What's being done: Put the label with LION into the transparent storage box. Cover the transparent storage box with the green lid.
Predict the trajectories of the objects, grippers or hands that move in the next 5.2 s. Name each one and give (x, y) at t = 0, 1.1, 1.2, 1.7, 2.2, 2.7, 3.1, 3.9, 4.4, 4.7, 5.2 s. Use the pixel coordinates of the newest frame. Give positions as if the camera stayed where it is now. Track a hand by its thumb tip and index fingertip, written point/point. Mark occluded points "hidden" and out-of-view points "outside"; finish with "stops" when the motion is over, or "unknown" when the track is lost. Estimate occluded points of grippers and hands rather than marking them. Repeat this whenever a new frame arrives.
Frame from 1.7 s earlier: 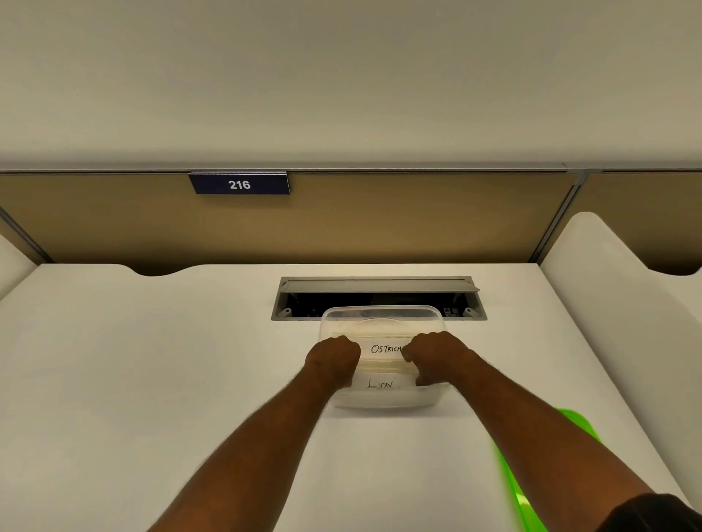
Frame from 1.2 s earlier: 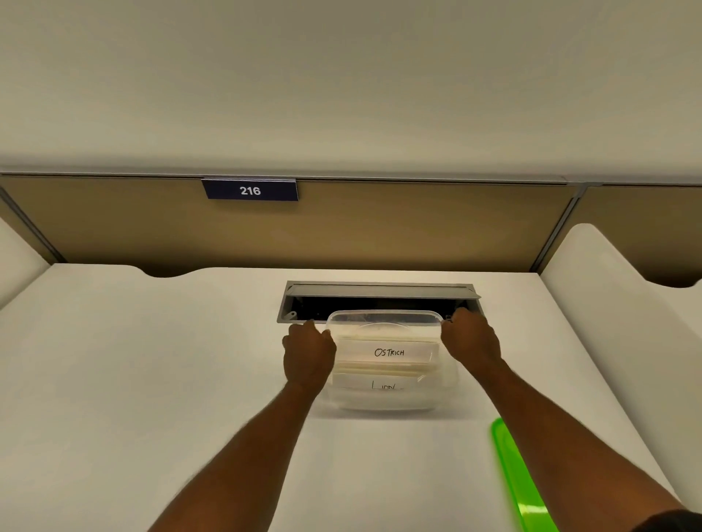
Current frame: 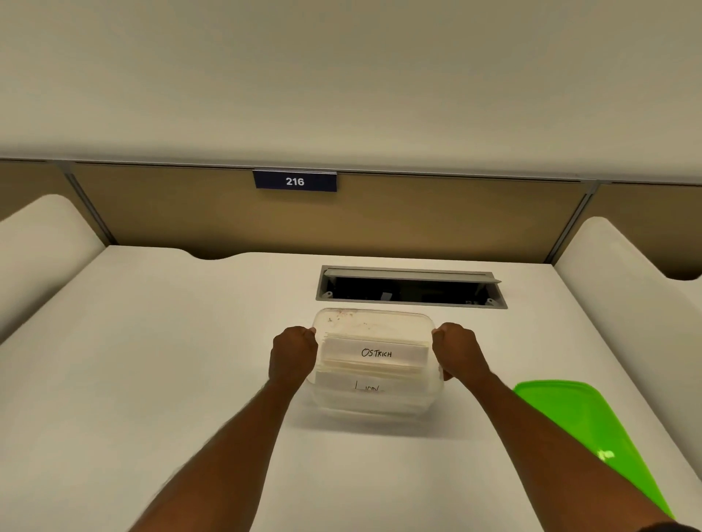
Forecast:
transparent storage box: (375, 363) (346, 403) stops
green plastic lid: (587, 437) (587, 437) (587, 437) (587, 437) (596, 452) (555, 353) (511, 275) (384, 320) (357, 372) (354, 375) (350, 378)
white LION label: (367, 387) (342, 426) stops
left hand: (308, 327)/(309, 350) (355, 329)/(341, 317) (401, 331)/(391, 319) (528, 397)/(508, 407) (536, 418)/(521, 421) (513, 312)/(516, 326) (527, 282)/(538, 266) (322, 274)/(323, 298) (301, 313)/(294, 344) (301, 318)/(292, 340) (299, 324)/(290, 352)
right hand: (440, 330)/(439, 345) (435, 344)/(443, 370) (462, 349)/(471, 372) (606, 417)/(618, 432) (631, 438)/(632, 440) (587, 354)/(591, 363) (593, 235)/(537, 259) (446, 291)/(436, 289) (424, 344)/(419, 335) (423, 351)/(418, 348) (413, 352)/(412, 361)

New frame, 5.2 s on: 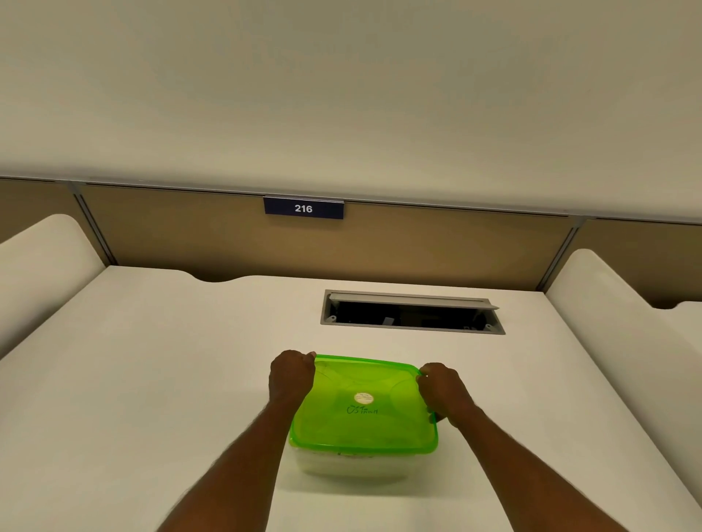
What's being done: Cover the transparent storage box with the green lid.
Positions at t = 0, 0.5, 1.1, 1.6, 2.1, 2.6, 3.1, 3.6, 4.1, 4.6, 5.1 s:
green plastic lid: (364, 403) (362, 404) (361, 406) (363, 410) (362, 410) (363, 412) (362, 416) stops
left hand: (310, 348)/(300, 377) (311, 357)/(305, 375) (309, 359)/(312, 367) (324, 357)/(312, 362) (322, 358)/(309, 359) (314, 358)/(310, 381) (312, 360)/(300, 386) (310, 359)/(308, 392) (311, 360)/(307, 394) (311, 359)/(306, 392) (300, 398)/(288, 422)
right hand: (422, 376)/(421, 385) (418, 375)/(417, 379) (417, 380)/(415, 372) (424, 381)/(414, 371) (417, 371)/(407, 387) (418, 378)/(400, 380) (424, 382)/(422, 407) (425, 383)/(425, 413) (416, 363)/(415, 394) (422, 388)/(425, 417) (428, 392)/(432, 416)

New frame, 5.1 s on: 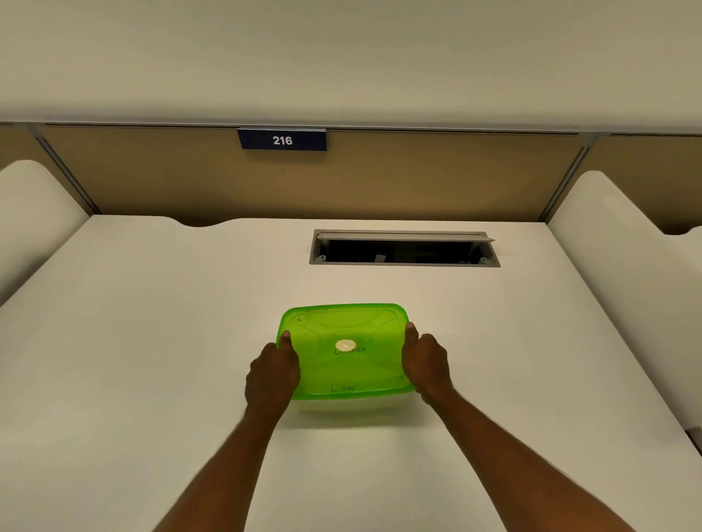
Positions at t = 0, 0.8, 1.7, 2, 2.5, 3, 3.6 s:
transparent storage box: (347, 370) (347, 370) (347, 370) (347, 370) (354, 354) (380, 313) (395, 302)
green plastic lid: (346, 349) (348, 347) (350, 348) (350, 345) (354, 336) (380, 297) (396, 283)
white LION label: (343, 388) (343, 388) (343, 388) (343, 388) (349, 374) (374, 333) (391, 318)
left hand: (283, 333)/(275, 355) (282, 329)/(279, 348) (283, 329)/(279, 349) (288, 323)/(285, 342) (290, 305)/(286, 328) (318, 269)/(319, 286) (345, 266)/(343, 269)
right hand: (412, 323)/(418, 346) (416, 334)/(411, 355) (393, 338)/(409, 375) (400, 331)/(412, 365) (406, 311)/(406, 304) (435, 275)/(433, 264) (447, 265)/(447, 256)

